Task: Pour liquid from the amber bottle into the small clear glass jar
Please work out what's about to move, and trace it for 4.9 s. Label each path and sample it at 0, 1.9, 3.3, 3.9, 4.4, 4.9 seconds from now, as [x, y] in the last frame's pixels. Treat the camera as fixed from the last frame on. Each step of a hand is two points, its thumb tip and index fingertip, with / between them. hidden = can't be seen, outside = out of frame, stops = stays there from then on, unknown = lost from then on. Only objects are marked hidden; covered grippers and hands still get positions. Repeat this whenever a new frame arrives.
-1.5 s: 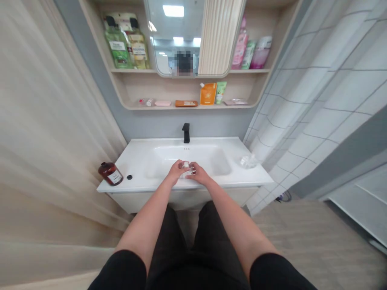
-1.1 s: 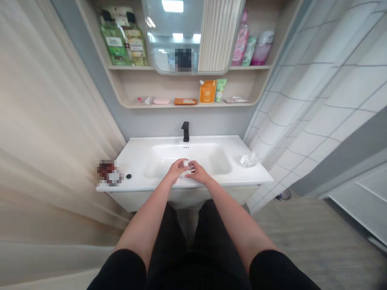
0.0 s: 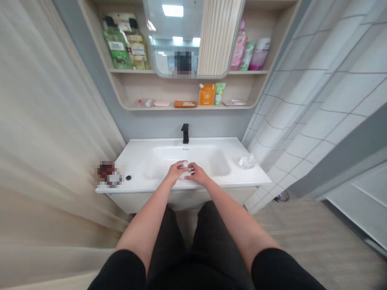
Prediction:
amber bottle with white label: [109, 175] [109, 175] hidden [172, 164] stops
white pump cap: [185, 164] hidden hidden [135, 162] stops
left hand: [189, 169]/[187, 163] [141, 163]/[138, 160] unknown

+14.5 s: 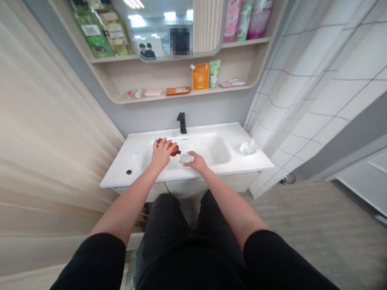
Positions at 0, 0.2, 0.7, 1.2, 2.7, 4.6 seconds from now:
amber bottle with white label: [167, 147] [168, 147] [168, 146] [170, 146] [175, 144] [106, 168]
left hand: [169, 152]/[177, 144] [169, 152]/[177, 144] [169, 151]/[178, 144] [171, 152]/[179, 144] [175, 150]/[184, 145] [116, 168]/[101, 167]

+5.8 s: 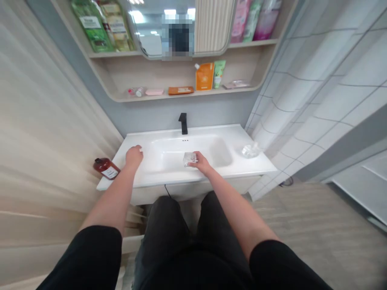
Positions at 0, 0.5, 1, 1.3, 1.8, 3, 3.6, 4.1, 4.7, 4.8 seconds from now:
white pump cap: [141, 150] [177, 147] [185, 151] [186, 153] stops
left hand: [145, 151]/[142, 150] [180, 146]/[175, 144] [188, 153]/[186, 149] [189, 156]/[185, 151] [188, 155]/[186, 154] [188, 156]/[185, 155] [189, 158]/[185, 152] [186, 157]/[184, 151] [187, 157]/[182, 148] [186, 156]/[181, 148]

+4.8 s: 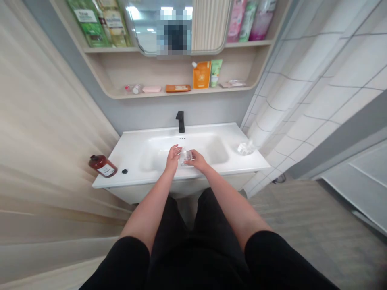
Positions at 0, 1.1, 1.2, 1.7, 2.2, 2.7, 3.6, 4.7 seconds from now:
small clear glass jar: [187, 158] [188, 159] [188, 158] [189, 158] [188, 159] [251, 158] [251, 151] [248, 151]
white pump cap: [183, 153] [183, 154] [184, 153] [184, 153] [184, 153] [253, 152] [255, 145] [252, 145]
left hand: [183, 154]/[179, 146] [186, 154]/[183, 152] [185, 153]/[185, 151] [185, 154]/[186, 151] [187, 154]/[186, 150] [183, 163]/[183, 163] [182, 165]/[181, 167] [174, 162]/[174, 160]
right hand: [184, 162]/[188, 155] [184, 163]/[188, 155] [184, 163]/[188, 154] [184, 163]/[188, 155] [184, 163]/[189, 155] [240, 161]/[255, 158] [244, 151]/[257, 149] [182, 164]/[183, 163]

